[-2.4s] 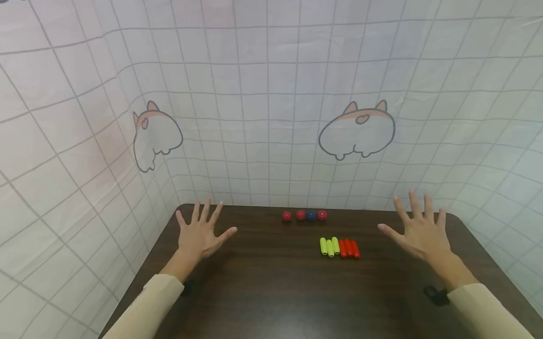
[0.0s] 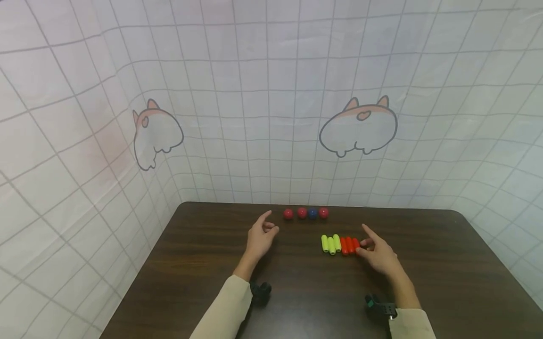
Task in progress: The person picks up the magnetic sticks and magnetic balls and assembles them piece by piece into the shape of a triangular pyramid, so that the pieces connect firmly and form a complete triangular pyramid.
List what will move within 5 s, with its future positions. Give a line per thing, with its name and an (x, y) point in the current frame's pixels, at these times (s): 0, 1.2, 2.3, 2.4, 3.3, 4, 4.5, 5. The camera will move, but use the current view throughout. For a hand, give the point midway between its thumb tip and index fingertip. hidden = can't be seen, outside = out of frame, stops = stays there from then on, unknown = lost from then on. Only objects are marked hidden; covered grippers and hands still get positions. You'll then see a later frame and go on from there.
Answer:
red magnetic ball: (288, 215) (289, 214) (288, 220) (288, 222) (290, 242) (293, 247) stops
red magnetic stick: (356, 245) (363, 244) (360, 243) (358, 242) (335, 244) (315, 250) (311, 251) (309, 250)
left hand: (274, 217) (287, 212) (290, 218) (290, 220) (292, 240) (295, 244) stops
right hand: (356, 234) (359, 241) (357, 240) (355, 240) (332, 242) (313, 247) stops

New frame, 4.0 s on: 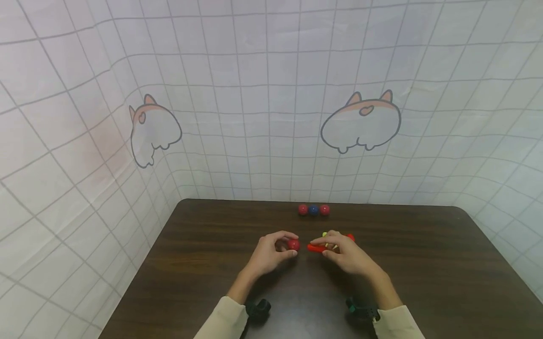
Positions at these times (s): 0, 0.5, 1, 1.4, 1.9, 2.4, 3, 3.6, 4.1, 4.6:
red magnetic ball: (294, 245) (297, 247) (296, 247) (294, 248) (291, 250) (283, 246) (273, 247) stops
red magnetic stick: (316, 249) (312, 250) (310, 249) (309, 250) (307, 250) (298, 246) (288, 248) stops
left hand: (296, 242) (298, 245) (298, 245) (297, 246) (296, 248) (287, 244) (277, 245) stops
right hand: (314, 245) (310, 246) (311, 246) (310, 247) (309, 247) (322, 239) (338, 232) (346, 227) (335, 214) (325, 209)

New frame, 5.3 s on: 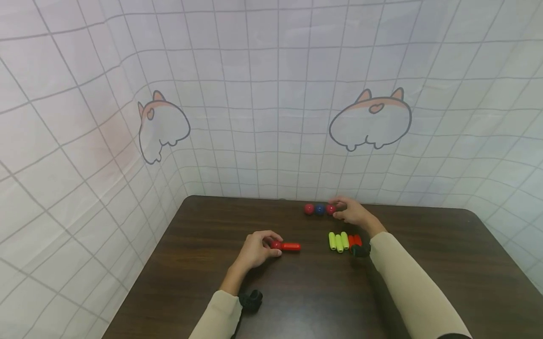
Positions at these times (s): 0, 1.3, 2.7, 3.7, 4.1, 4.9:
red magnetic ball: (331, 209) (340, 215) (307, 246) (305, 247) (305, 247) (300, 237)
right hand: (327, 207) (335, 215) (305, 244) (305, 243) (306, 242) (341, 223)

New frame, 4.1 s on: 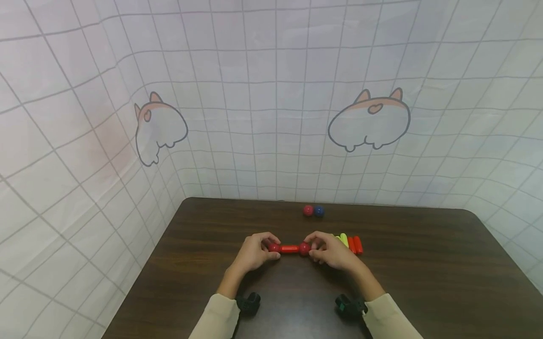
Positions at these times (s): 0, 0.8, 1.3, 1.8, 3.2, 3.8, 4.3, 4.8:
red magnetic ball: (275, 249) (273, 251) hidden hidden (276, 258) stops
red magnetic ball: (305, 249) (299, 239) (295, 238) (290, 234) (287, 232) stops
red magnetic stick: (358, 244) (358, 244) (358, 244) (357, 245) (362, 240) (359, 233) (341, 231) (319, 235)
right hand: (305, 244) (340, 224) (356, 227) (350, 236) (358, 236) (354, 230) (338, 227) (315, 232)

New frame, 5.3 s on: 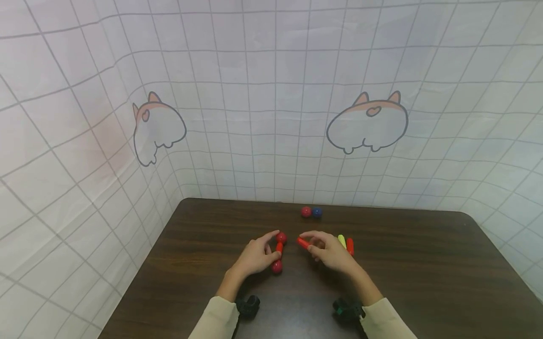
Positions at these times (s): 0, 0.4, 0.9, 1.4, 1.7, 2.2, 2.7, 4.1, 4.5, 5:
red magnetic ball: (277, 267) (279, 271) (284, 274) (288, 279) (292, 282) (296, 284) (296, 284) (292, 279) stops
red magnetic ball: (281, 238) (285, 242) (288, 243) (286, 247) (285, 250) (285, 252) (284, 252) (279, 249) stops
red magnetic stick: (279, 250) (283, 252) (286, 255) (287, 263) (288, 265) (289, 267) (289, 267) (285, 264) stops
red magnetic stick: (305, 244) (299, 251) (298, 251) (298, 253) (298, 254) (298, 255) (297, 254) (292, 251) stops
right hand: (302, 240) (297, 246) (297, 248) (298, 250) (298, 251) (298, 251) (301, 248) (338, 216) (323, 209) (315, 209)

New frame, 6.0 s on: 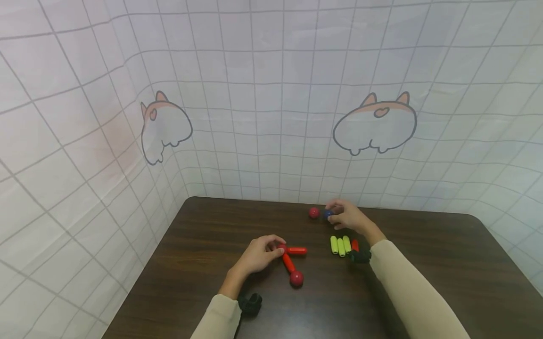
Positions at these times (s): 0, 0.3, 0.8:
blue magnetic ball: (328, 214) (333, 215) (337, 227)
right hand: (324, 213) (329, 213) (333, 225)

